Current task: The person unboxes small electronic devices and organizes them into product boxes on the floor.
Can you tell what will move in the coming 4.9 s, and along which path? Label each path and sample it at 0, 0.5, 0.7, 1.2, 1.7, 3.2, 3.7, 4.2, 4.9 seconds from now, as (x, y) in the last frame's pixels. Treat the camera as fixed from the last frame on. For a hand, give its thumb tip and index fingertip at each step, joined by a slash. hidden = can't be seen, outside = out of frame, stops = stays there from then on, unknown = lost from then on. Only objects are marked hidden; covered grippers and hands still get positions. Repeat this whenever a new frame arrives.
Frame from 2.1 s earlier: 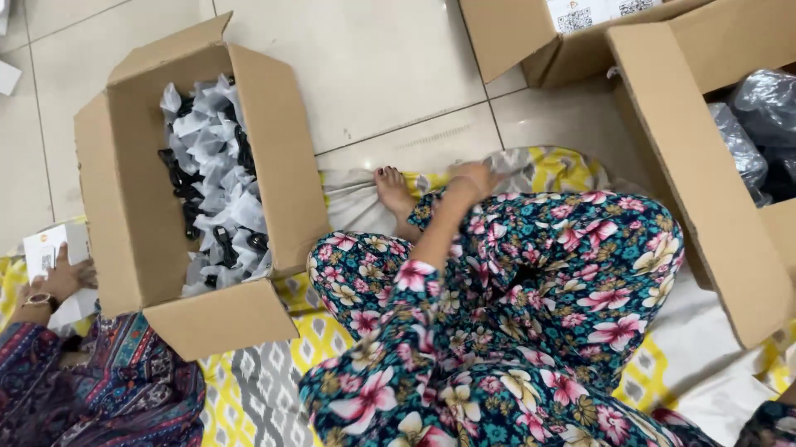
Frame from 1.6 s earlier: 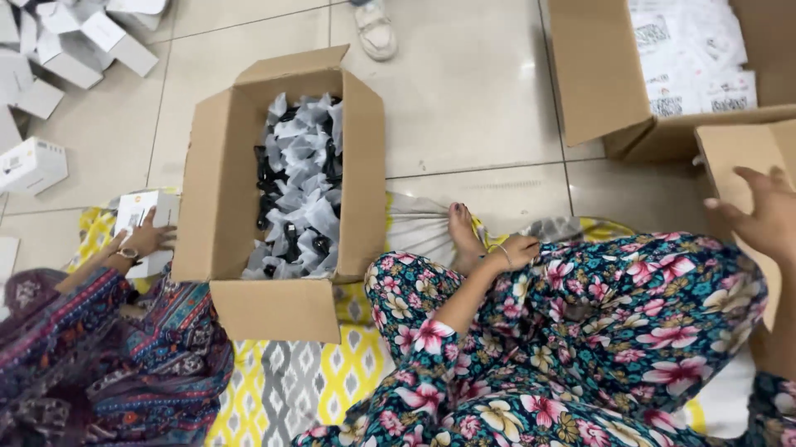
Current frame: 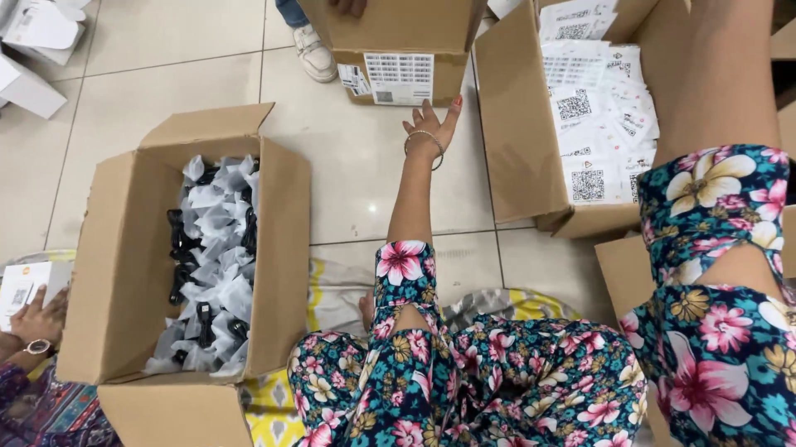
cardboard carton of QR cards: hidden (596, 96) (608, 91) (621, 113) stops
white product box: hidden hidden hidden hidden hidden (451, 47) (415, 142) (432, 186) (464, 243)
left hand: (462, 105)/(424, 100) outside outside (451, 42)/(458, 41) (449, 133)/(463, 137) (478, 188)/(479, 194) (457, 210)/(419, 179) (448, 227)/(419, 165) (409, 220)/(394, 202)

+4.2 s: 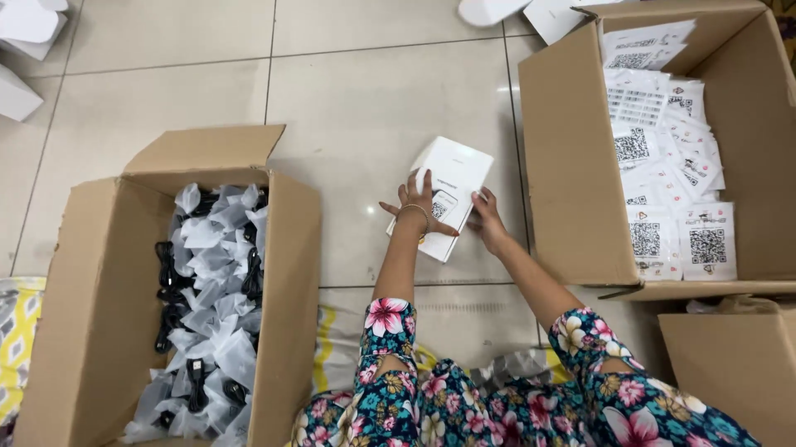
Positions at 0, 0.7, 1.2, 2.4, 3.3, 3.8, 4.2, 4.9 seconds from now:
cardboard carton of black devices: (740, 366) (740, 366) (740, 366) (740, 366) (740, 366) outside (712, 373) (712, 373)
white product box: (442, 196) (468, 257) (470, 259) (440, 294) (466, 296) (473, 292) stops
white product box: hidden (374, 191) (392, 127) (384, 227) stops
black device with QR face: hidden hidden hidden hidden hidden outside (770, 339) outside
left hand: (453, 239)/(427, 171) (411, 227)/(397, 207) (414, 179)/(407, 153) (398, 269)/(400, 260) (446, 301)/(457, 255) (666, 309)/(686, 272) (704, 339)/(691, 309) (775, 414)/outside
right hand: (475, 193)/(480, 188) (497, 290)/(499, 285) (500, 295)/(501, 291) (457, 331)/(445, 300) (483, 301)/(474, 258) (694, 290)/(731, 265) (770, 342)/outside outside

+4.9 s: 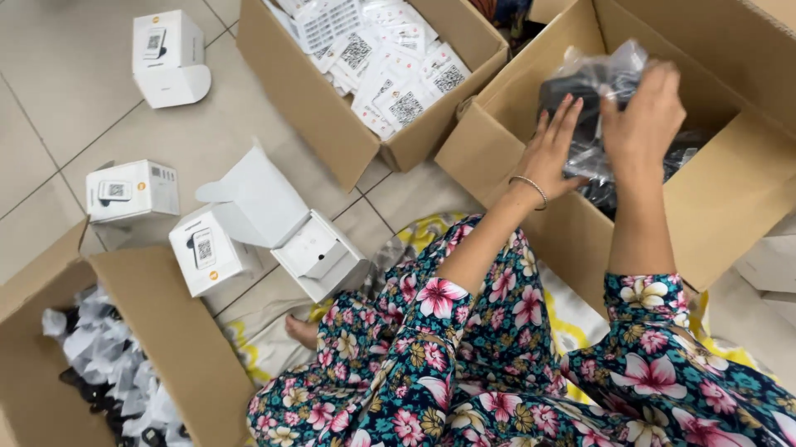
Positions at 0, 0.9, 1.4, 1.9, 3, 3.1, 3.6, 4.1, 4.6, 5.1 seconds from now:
white product box: (317, 255) (317, 255) (317, 255) (317, 255) (317, 255) (317, 255) (317, 255) (278, 242) (277, 246) (270, 252)
black device with QR face: (591, 106) (359, 342) (367, 336) (354, 327) (384, 350) (379, 345) (295, 242) (288, 237) (290, 244) (279, 257)
clear plastic bag: (622, 68) (411, 240) (409, 243) hidden hidden hidden hidden hidden hidden hidden
left hand: (582, 186)/(575, 104) (353, 314)/(356, 308) (353, 325)/(357, 329) (347, 326)/(344, 308) (377, 344)/(368, 330) (370, 332)/(359, 318) (304, 226)/(294, 237) (303, 229)/(276, 224) (294, 235)/(282, 224) (394, 65)/(394, 53)
right hand: (606, 102)/(638, 85) (385, 303)/(374, 269) (429, 242)/(421, 238) (564, 128)/(566, 105) (407, 297)/(399, 270) (402, 289)/(394, 283) (326, 214)/(326, 205) (324, 224)/(311, 206) (316, 231)/(305, 209) (406, 70)/(394, 54)

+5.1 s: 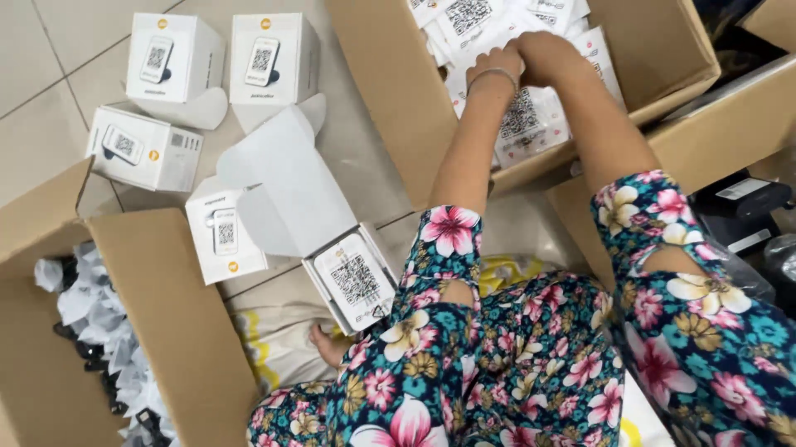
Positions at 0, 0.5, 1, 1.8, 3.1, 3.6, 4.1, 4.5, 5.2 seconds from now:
white product box: (351, 276) (351, 276) (351, 276) (334, 261) (331, 254) (301, 223) (300, 210) (301, 208) (299, 226)
QR code card: (516, 114) (495, 96) (370, 233) (373, 242) hidden hidden hidden hidden hidden
left hand: (507, 70)/(508, 55) (471, 69)/(451, 61) (350, 233)/(335, 222) (260, 168)/(299, 158) (342, 236)/(340, 213) (285, 184)/(303, 169) (309, 170)/(310, 155) (308, 175)/(311, 156) (350, 215)/(326, 187)
right hand: (516, 78)/(508, 55) (495, 50)/(500, 40) (381, 205)/(381, 193) (386, 117)/(366, 128) (408, 249)/(380, 230) (381, 188)/(372, 173) (368, 164)/(361, 143) (368, 157)/(362, 143) (381, 200)/(370, 177)

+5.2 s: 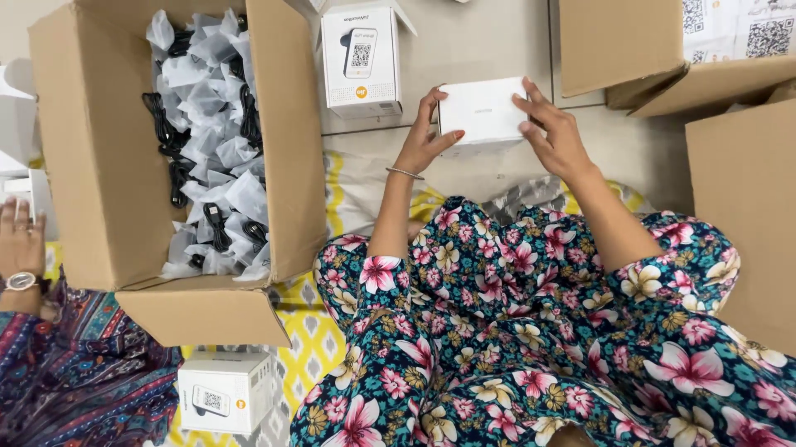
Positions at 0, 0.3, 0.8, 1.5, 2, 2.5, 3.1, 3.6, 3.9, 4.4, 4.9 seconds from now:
white product box: (481, 114) (482, 112) (475, 111) (488, 152) (471, 159) (476, 148) outside outside outside hidden hidden
left hand: (463, 133)/(447, 93) (480, 141)/(458, 97) (477, 146)/(448, 97) (476, 137)/(477, 107) (484, 156)/(468, 118) (434, 142)/(442, 132) (754, 271)/(770, 173) (708, 353)/(733, 317) (702, 347)/(746, 327) outside (568, 90)/(568, 79)
right hand: (515, 124)/(512, 95) (495, 134)/(511, 98) (490, 143)/(505, 89) (491, 154)/(494, 112) (483, 186)/(481, 119) (491, 178)/(510, 96) outside outside/(793, 360) outside/(785, 369) outside unknown

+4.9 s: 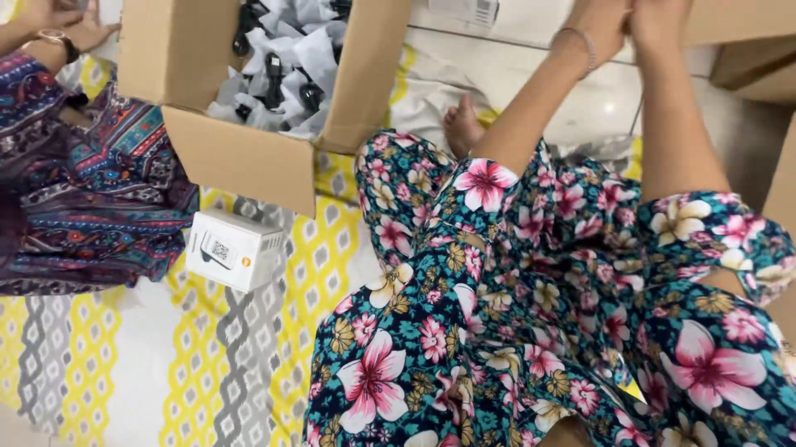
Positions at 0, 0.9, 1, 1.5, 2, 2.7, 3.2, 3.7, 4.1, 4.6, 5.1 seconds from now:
cardboard carton of black devices: (781, 180) (781, 180) (781, 180) (781, 180) (781, 180) (781, 180) outside outside stops
white product box: (463, 12) outside (479, 5) outside (470, 29) (515, 16) (628, 21) stops
black device with QR face: outside outside outside outside outside outside outside outside outside (782, 182) outside
left hand: (623, 19)/(628, 5) (453, 44)/(511, 3) (464, 38)/(500, 12) (483, 37)/outside outside (481, 82)/(464, 9) outside outside outside outside outside

